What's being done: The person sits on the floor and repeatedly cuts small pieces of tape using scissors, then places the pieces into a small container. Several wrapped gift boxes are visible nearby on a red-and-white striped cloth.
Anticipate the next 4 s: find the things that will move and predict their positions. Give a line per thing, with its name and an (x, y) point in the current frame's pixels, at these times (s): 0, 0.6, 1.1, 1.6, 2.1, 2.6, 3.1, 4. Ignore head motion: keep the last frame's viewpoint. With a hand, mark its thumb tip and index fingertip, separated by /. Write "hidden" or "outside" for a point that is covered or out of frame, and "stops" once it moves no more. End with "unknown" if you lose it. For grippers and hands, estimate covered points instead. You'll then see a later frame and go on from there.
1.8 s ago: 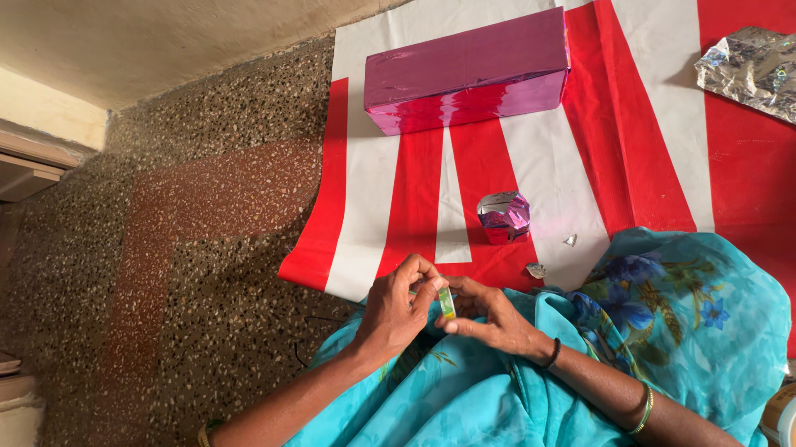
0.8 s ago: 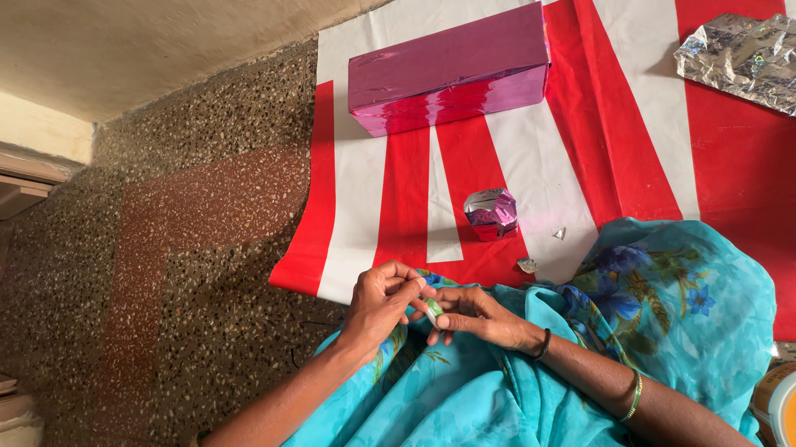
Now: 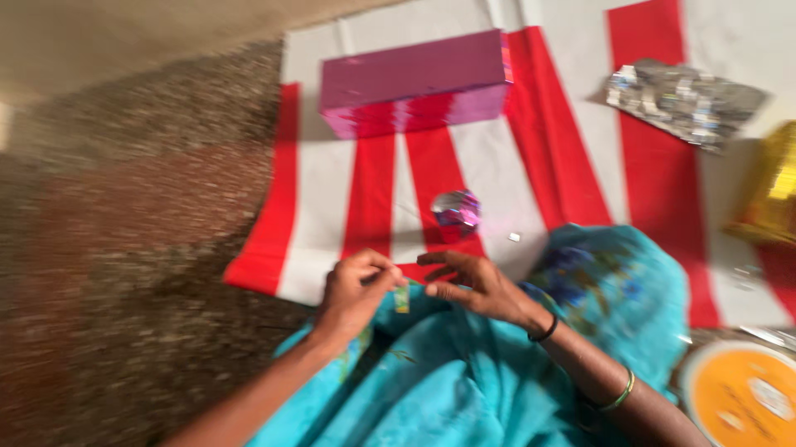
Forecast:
small green and yellow tape roll: (402, 297) (363, 311) (389, 307) (392, 299) (396, 319) (403, 320) (402, 313) (405, 311)
scissors with black and grey handles: hidden (592, 357) (554, 309) (496, 236) (481, 239) (490, 246) (498, 255) (469, 269)
left hand: (397, 270)/(397, 273) (358, 272)/(358, 274) (384, 265)/(380, 262) (393, 264)/(391, 257) (407, 281)/(404, 271) (415, 302)/(413, 280) (410, 283)/(411, 279) (414, 276)/(411, 272)
right hand: (431, 292)/(422, 262) (603, 390)/(610, 369) (610, 353)/(620, 329) (448, 273)/(467, 240) (437, 278)/(450, 253) (441, 285)/(456, 256) (443, 294)/(460, 267) (427, 303)/(438, 280)

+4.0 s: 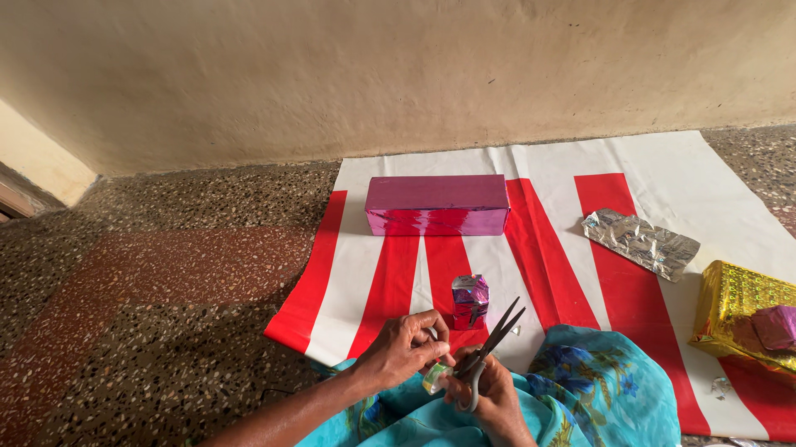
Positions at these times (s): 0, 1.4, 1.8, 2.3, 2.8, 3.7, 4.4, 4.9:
small green and yellow tape roll: (435, 377) (412, 399) (407, 411) (413, 403) (417, 408) (427, 409) (434, 417) (438, 429)
scissors with black and grey handles: (483, 354) (464, 402) (462, 406) (536, 414) outside outside outside outside
left hand: (447, 346)/(443, 343) (430, 377)/(429, 370) (426, 384)/(424, 378) (433, 367)/(429, 366) (452, 373)/(429, 374) (456, 371)/(440, 380) (465, 384)/(444, 388) (460, 413)/(448, 398)
right hand: (446, 380)/(453, 363) (478, 446)/(469, 394) outside/(467, 400) outside/(538, 417) outside/(600, 438) outside (468, 402)/(463, 382) (482, 392)/(475, 393)

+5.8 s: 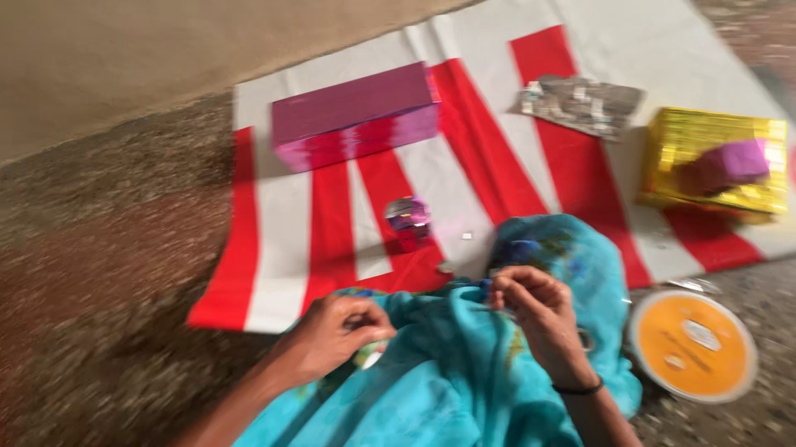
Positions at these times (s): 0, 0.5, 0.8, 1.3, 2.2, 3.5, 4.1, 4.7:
small green and yellow tape roll: (371, 354) (352, 362) (357, 359) (359, 361) (357, 363) (356, 364) (361, 363) (345, 310)
left hand: (379, 336)/(379, 340) (358, 343)/(363, 339) (365, 343)/(370, 339) (368, 346)/(371, 342) (367, 343)/(370, 342) (369, 347)/(370, 345) (374, 343)/(378, 342) (343, 295)/(345, 292)
right hand: (503, 281)/(495, 278) (681, 308)/(676, 302) (713, 313)/(715, 309) (693, 308)/(696, 312) (711, 322)/(710, 307) (690, 321)/(689, 317) (617, 265)/(612, 252) (341, 331)/(337, 297)

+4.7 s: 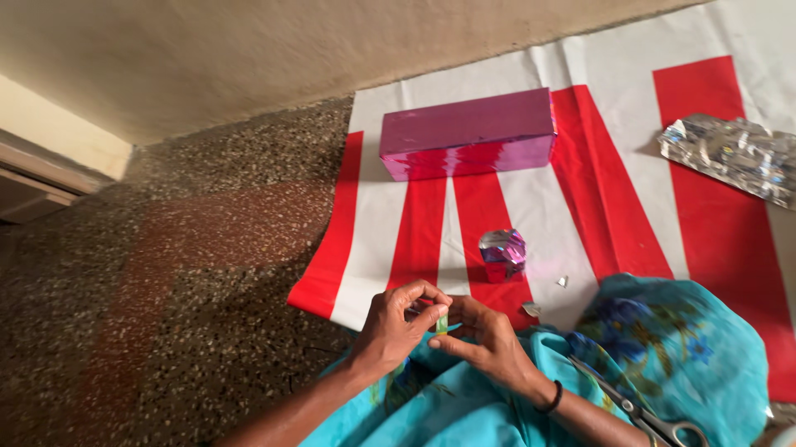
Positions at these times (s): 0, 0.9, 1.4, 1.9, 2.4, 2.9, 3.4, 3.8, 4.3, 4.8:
small green and yellow tape roll: (442, 322) (439, 320) (442, 325) (439, 334) (443, 329) (445, 332) (454, 339) (452, 340) (447, 349) (441, 358)
scissors with black and grey handles: (632, 410) (632, 410) (632, 410) (632, 410) (632, 410) (647, 396) (692, 383) (590, 366) (533, 367) (547, 373)
left hand: (443, 308)/(444, 304) (437, 294)/(436, 296) (441, 294)/(436, 294) (438, 293)/(434, 294) (435, 297)/(431, 295) (450, 307)/(442, 300) (462, 319)/(454, 309) (460, 320)/(456, 309) (459, 331)/(454, 324) (458, 341)/(453, 333)
right hand: (435, 343)/(433, 306) (433, 344)/(430, 303) (436, 347)/(438, 300) (433, 359)/(436, 306) (657, 403)/(656, 379) (676, 446)/(683, 399) (687, 415)/(686, 373) (600, 413)/(602, 358) (558, 415)/(548, 352) (582, 412)/(559, 356)

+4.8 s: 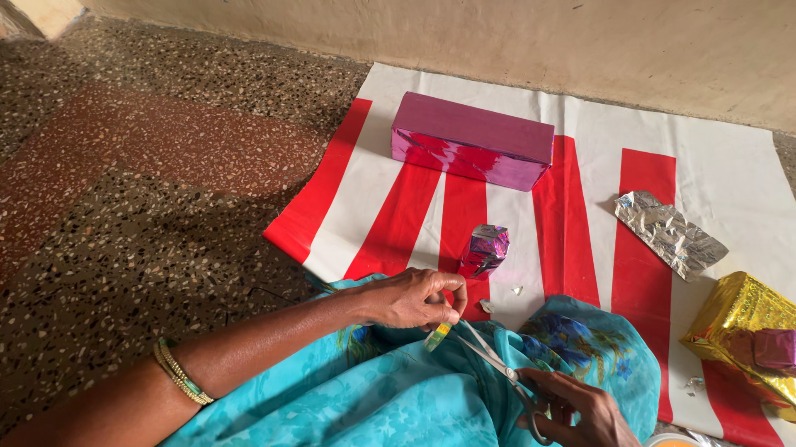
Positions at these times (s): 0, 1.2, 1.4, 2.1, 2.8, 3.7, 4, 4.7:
small green and yellow tape roll: (437, 335) (427, 356) (428, 356) (431, 361) (436, 334) (452, 339) (452, 342) (457, 354)
scissors with black and grey handles: (512, 376) (480, 376) (479, 375) (489, 380) (588, 405) (597, 415) stops
left hand: (459, 322)/(452, 316) (457, 336)/(450, 330) (456, 337)/(450, 329) (457, 327)/(452, 324) (457, 298)/(450, 301) (462, 300)/(456, 307) (462, 302)/(457, 308) (485, 327)/(484, 317)
right hand: (532, 417)/(521, 366) (498, 422)/(488, 371) (498, 424)/(486, 373) (508, 428)/(501, 385) outside/(610, 415) (464, 356)/(467, 337) (469, 351)/(470, 341) (476, 348)/(475, 338)

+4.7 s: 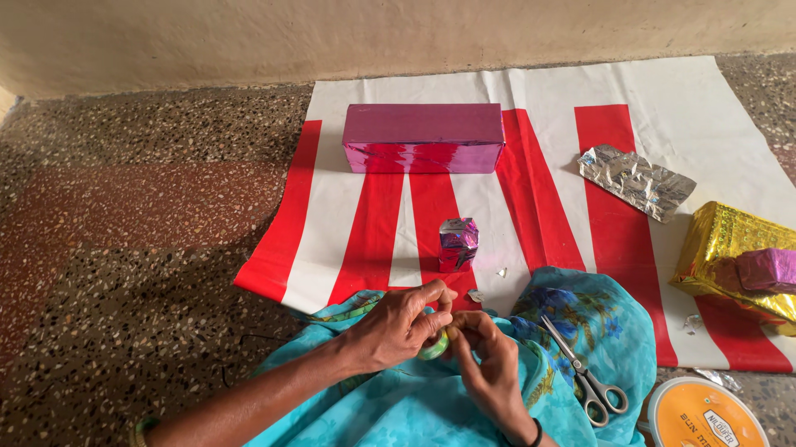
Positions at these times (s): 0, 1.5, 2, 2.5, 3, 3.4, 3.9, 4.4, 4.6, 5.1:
small green and yellow tape roll: (433, 345) (440, 381) (450, 351) (456, 326) (470, 310) (463, 301) (468, 313) (461, 307) stops
left hand: (450, 314)/(449, 304) (457, 369)/(448, 368) (450, 333)/(443, 339) (451, 338)/(443, 341) (443, 310)/(441, 317) (443, 308)/(446, 314) (441, 307)/(443, 313) (454, 327)/(454, 321) (457, 339)/(456, 326) (457, 330)/(452, 332)
right hand: (453, 334)/(451, 324) (468, 360)/(468, 363) (475, 338)/(473, 343) (467, 346)/(465, 338) (471, 347)/(472, 319) (459, 354)/(460, 318) (460, 364)/(454, 342) (469, 352)/(471, 324) (471, 353)/(470, 330) (458, 365)/(466, 335)

